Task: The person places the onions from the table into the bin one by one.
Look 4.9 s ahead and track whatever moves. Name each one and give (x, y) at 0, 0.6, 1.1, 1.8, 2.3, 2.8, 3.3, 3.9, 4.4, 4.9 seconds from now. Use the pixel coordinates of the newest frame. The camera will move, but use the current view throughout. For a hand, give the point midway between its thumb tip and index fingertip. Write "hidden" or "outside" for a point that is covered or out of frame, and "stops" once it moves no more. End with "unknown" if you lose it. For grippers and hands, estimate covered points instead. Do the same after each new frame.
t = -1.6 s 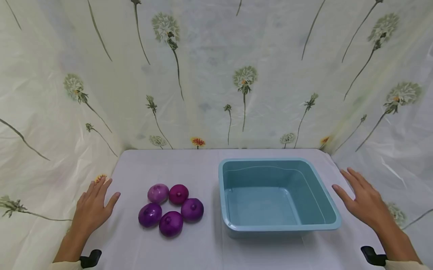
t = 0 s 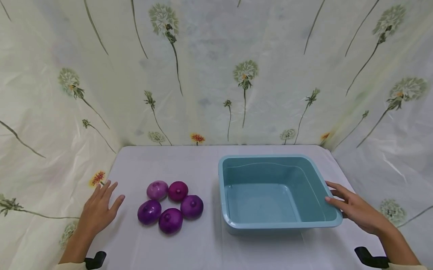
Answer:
dark purple onion: (150, 211) (150, 211) (150, 211) (150, 211) (150, 211) (150, 210) (146, 210) (145, 195) (163, 176) (196, 160)
left hand: (132, 187) (139, 193) (146, 198) (158, 202) (161, 205) (162, 205) (158, 204) (157, 190) (173, 172) (206, 158)

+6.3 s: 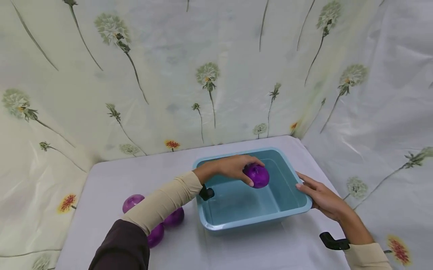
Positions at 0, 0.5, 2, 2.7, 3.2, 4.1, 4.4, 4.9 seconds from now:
dark purple onion: (256, 175) (270, 189) (275, 209) (275, 209) (270, 206) stops
left hand: (266, 174) (280, 187) (284, 208) (284, 208) (288, 199) (241, 166) (204, 172) (170, 195)

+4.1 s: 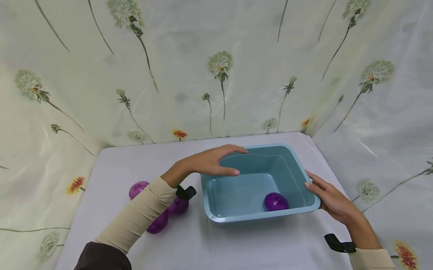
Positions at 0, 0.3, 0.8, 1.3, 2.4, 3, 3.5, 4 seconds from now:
bright purple onion: (158, 222) (158, 222) (158, 222) (158, 222) (154, 219) (142, 213) (141, 194) (154, 174)
left hand: (251, 162) (213, 166) (177, 186) (163, 205) (166, 213) (153, 207) (152, 189) (165, 169)

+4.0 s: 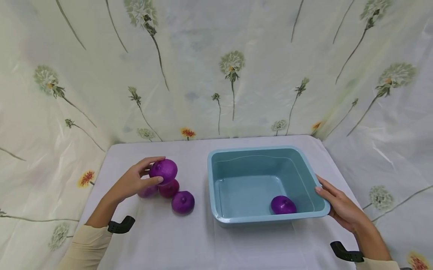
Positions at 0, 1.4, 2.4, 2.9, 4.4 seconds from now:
bright purple onion: (163, 172) (257, 158) (281, 173) (280, 182) (278, 187)
left hand: (174, 168) (267, 156) (292, 172) (292, 181) (291, 185)

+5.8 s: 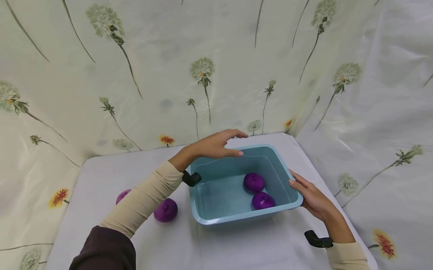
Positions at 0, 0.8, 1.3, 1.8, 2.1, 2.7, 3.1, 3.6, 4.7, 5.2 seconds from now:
pale pinkish-purple onion: (123, 197) (123, 197) (123, 197) (126, 198) (126, 199) (123, 198) (122, 189) (135, 166) (232, 157) (252, 175)
left hand: (252, 145) (149, 169) (134, 188) (140, 189) (140, 190) (136, 190) (134, 182) (148, 161) (242, 155) (263, 172)

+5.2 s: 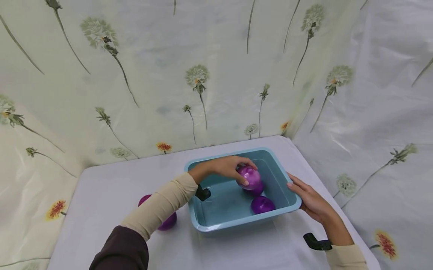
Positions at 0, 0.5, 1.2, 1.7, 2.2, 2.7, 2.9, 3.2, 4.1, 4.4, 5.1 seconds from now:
pale pinkish-purple onion: (248, 178) (243, 195) (243, 204) stops
left hand: (259, 175) (255, 194) (254, 203) (252, 204) (254, 203) (251, 181) (230, 169) (202, 165) (158, 196) (161, 199) (158, 193)

